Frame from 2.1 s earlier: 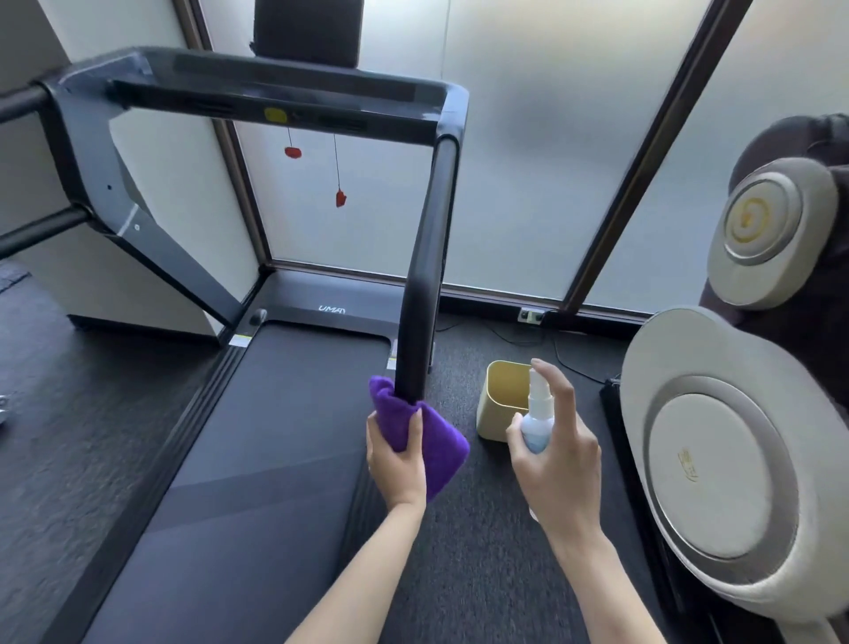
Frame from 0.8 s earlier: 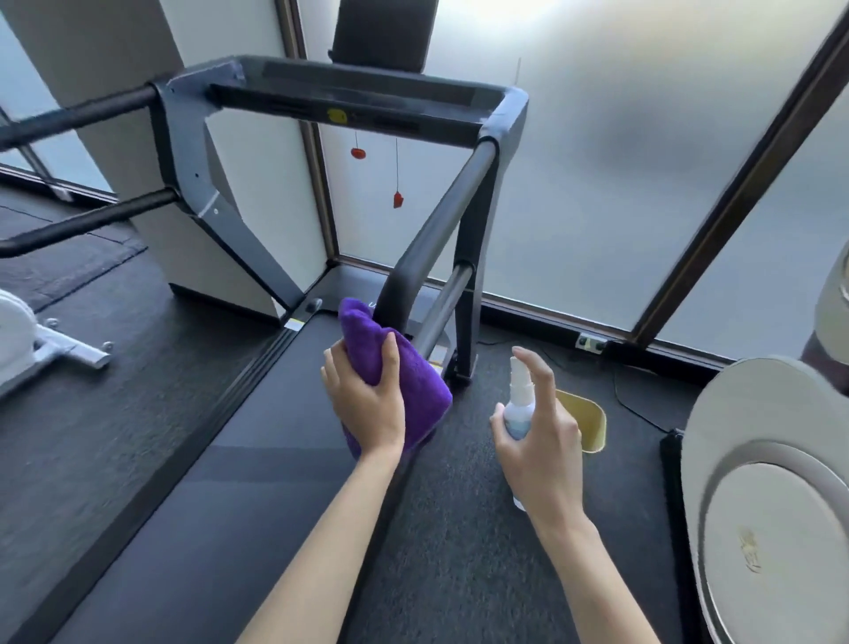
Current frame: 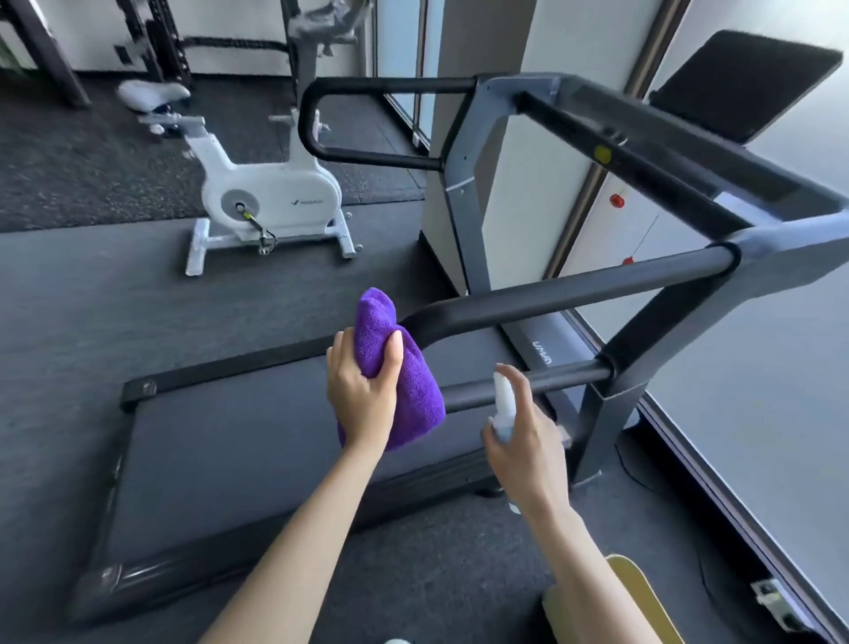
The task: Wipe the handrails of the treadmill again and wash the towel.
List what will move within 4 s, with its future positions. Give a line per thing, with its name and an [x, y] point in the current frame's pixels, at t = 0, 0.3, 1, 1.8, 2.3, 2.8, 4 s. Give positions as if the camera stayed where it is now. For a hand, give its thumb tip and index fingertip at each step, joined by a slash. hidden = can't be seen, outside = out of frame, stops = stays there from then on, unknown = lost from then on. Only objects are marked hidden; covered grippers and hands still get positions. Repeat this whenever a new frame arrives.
purple microfiber towel: [393, 372] [406, 411] [431, 369] [484, 326] [563, 303] [633, 284] [499, 334]
small spray bottle: [504, 430] [506, 408] [564, 415] [601, 376] [660, 368] [695, 372] [645, 413]
left hand: [391, 333]/[379, 350] [374, 386]/[364, 388] [402, 341]/[383, 351] [529, 264]/[502, 282] [617, 255]/[597, 269] [702, 241]/[672, 242] [450, 311]/[423, 343]
right hand: [492, 425]/[497, 366] [490, 403]/[485, 349] [549, 418]/[535, 368] [580, 372]/[587, 326] [639, 365]/[651, 318] [671, 367]/[688, 321] [621, 417]/[617, 364]

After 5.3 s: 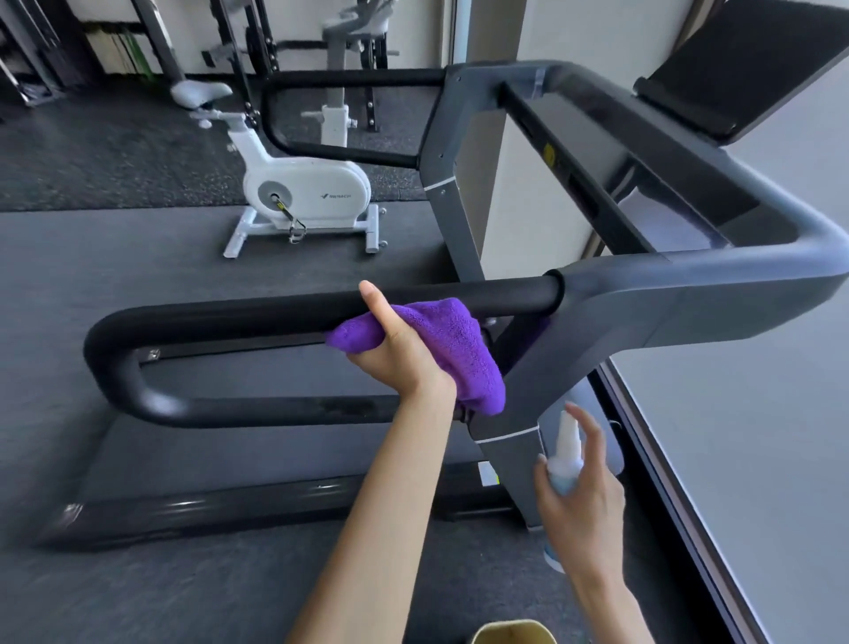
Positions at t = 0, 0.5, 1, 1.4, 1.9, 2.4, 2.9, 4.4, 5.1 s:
purple microfiber towel: [435, 343] [199, 400] [63, 499] [116, 496] [180, 495] [203, 489] [218, 401] [351, 404] [384, 406]
small spray bottle: [564, 475] [418, 446] [289, 433] [337, 432] [396, 435] [457, 444] [443, 449] [477, 445] [489, 461]
left hand: [366, 281]/[376, 306] [101, 320]/[158, 354] outside/[24, 441] [71, 426]/[87, 447] [151, 420]/[162, 439] [200, 422]/[201, 435] [287, 382]/[260, 355] [399, 387]/[371, 378] [429, 394]/[406, 387]
right hand: [538, 463]/[563, 409] [401, 438]/[406, 379] [285, 426]/[272, 378] [332, 430]/[324, 375] [389, 433]/[389, 379] [445, 439]/[454, 389] [430, 441]/[439, 392] [465, 435]/[475, 385] [472, 452]/[484, 400]

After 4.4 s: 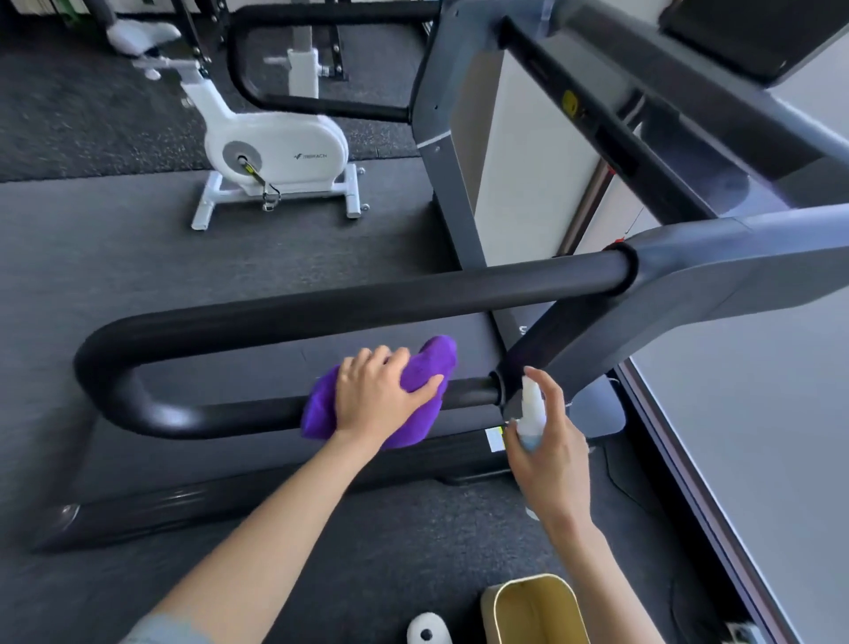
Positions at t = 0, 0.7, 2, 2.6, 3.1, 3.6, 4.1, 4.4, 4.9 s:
purple microfiber towel: [381, 396] [417, 396] [394, 400] [317, 435] [443, 411] [453, 409] [470, 409] [450, 413] [260, 435]
small spray bottle: [531, 436] [548, 454] [530, 470] [538, 489] [575, 497] [570, 481] [555, 467] [534, 460] [439, 467]
left hand: [432, 375]/[397, 366] [465, 380]/[436, 373] [447, 379]/[424, 380] [363, 410]/[329, 408] [410, 397]/[407, 424] [440, 372]/[419, 397] [459, 374]/[434, 395] [449, 381]/[430, 394] [257, 399]/[239, 413]
right hand: [513, 425]/[525, 372] [525, 443]/[540, 390] [504, 454]/[520, 400] [509, 472]/[528, 420] [545, 484]/[561, 432] [539, 470]/[553, 418] [527, 458]/[539, 407] [504, 456]/[515, 402] [416, 459]/[416, 408]

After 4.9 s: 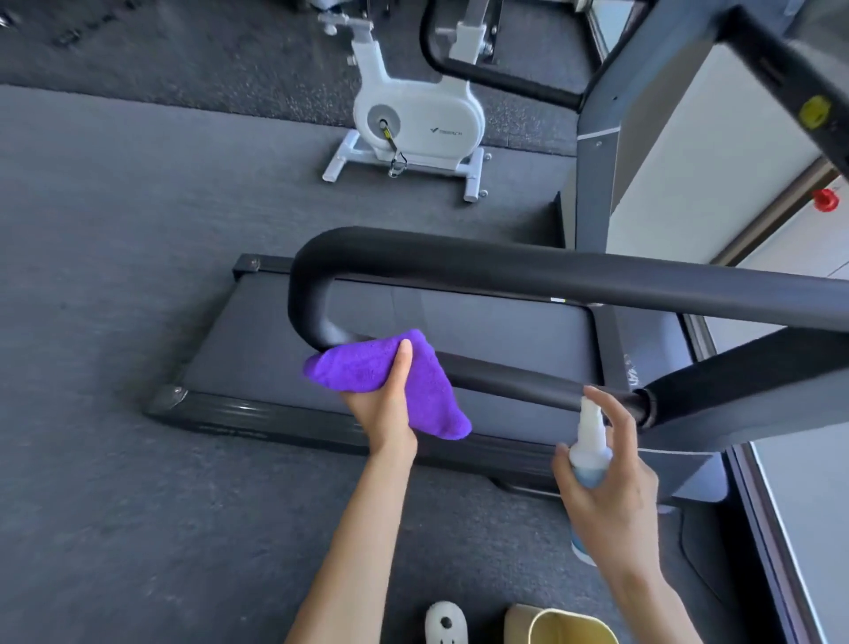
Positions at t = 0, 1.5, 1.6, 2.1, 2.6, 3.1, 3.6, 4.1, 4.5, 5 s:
purple microfiber towel: [395, 377] [436, 252] [466, 252] [702, 279] [549, 264] [296, 339] [435, 285] [694, 325] [821, 353] [478, 305]
small spray bottle: [589, 469] [629, 423] [656, 421] outside outside [679, 449] [733, 463] outside outside [834, 456]
left hand: [407, 342]/[377, 351] [578, 247]/[507, 218] [612, 247]/[531, 229] outside/[786, 258] [678, 236]/[591, 237] [225, 264]/[242, 279] [362, 232]/[392, 251] [651, 265]/[608, 277] [793, 295]/[769, 302] [410, 240]/[439, 267]
right hand: [556, 452]/[580, 399] [592, 396]/[640, 337] [618, 395]/[669, 334] [810, 436]/outside [782, 415]/outside [624, 411]/[705, 348] [672, 420]/[764, 365] outside outside [758, 415]/outside

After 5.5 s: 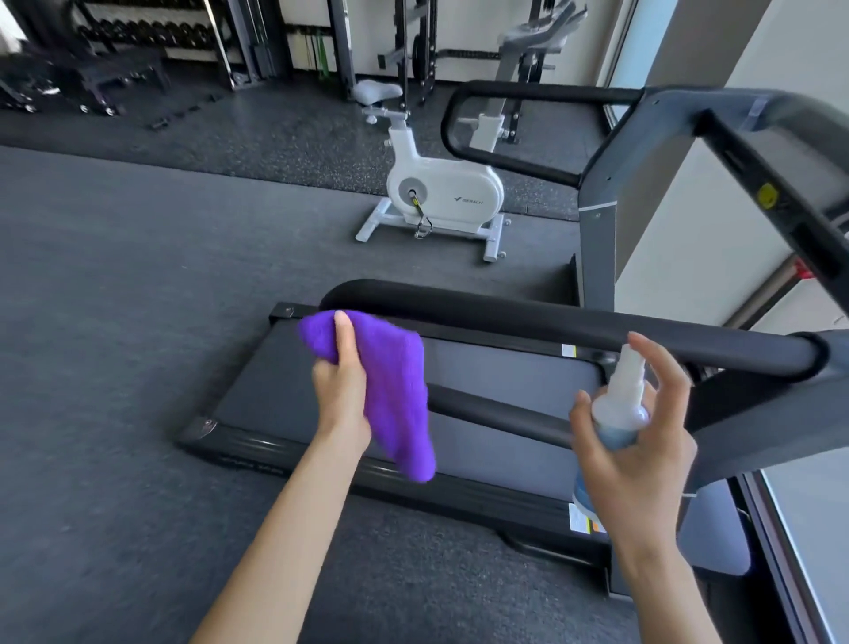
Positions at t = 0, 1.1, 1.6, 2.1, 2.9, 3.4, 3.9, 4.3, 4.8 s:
purple microfiber towel: [385, 382] [358, 387] [450, 414] [501, 431] [434, 413] [305, 391] [392, 295] [545, 321] [806, 351]
small spray bottle: [616, 424] [589, 434] [620, 459] [653, 477] [642, 485] [509, 424] [553, 427] [750, 461] outside
left hand: [342, 310]/[366, 340] [397, 362]/[385, 344] [509, 389]/[481, 388] [554, 453]/[544, 409] [478, 411]/[456, 388] [301, 350]/[287, 358] [483, 267]/[452, 265] [665, 303]/[609, 295] outside
right hand: [575, 401]/[626, 349] [560, 416]/[602, 364] [590, 440]/[629, 390] [619, 460]/[660, 411] [608, 466]/[648, 418] [491, 407]/[516, 357] [537, 404]/[571, 348] [723, 434]/[790, 371] outside

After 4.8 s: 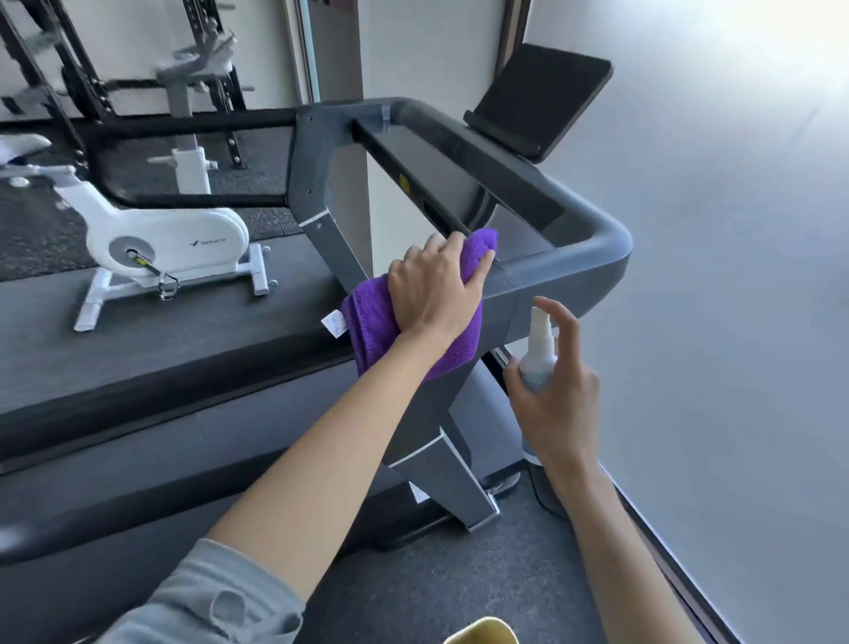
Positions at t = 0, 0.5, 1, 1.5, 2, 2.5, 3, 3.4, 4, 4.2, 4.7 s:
purple microfiber towel: [418, 308] [429, 284] [425, 316] [394, 334] [416, 341] [407, 302] [407, 302] [407, 298] [456, 259] [540, 301] outside
small spray bottle: [537, 374] [540, 353] [561, 371] [555, 372] [594, 378] [534, 170] [515, 194] stops
left hand: [483, 251]/[451, 258] [497, 235]/[462, 230] [508, 277]/[470, 252] [470, 295]/[435, 275] [476, 330]/[462, 304] [462, 233]/[427, 226] [466, 237]/[433, 234] [466, 232]/[428, 230] [458, 227]/[440, 193] [514, 301]/[504, 237] [609, 624]/[633, 606]
right hand: [517, 362]/[536, 305] [519, 342]/[543, 288] [537, 352]/[573, 301] [537, 358]/[564, 305] [568, 360]/[605, 310] [522, 172]/[549, 106] [496, 202]/[536, 128] [469, 230]/[492, 206] [488, 252]/[485, 206] [605, 304]/[614, 257] outside

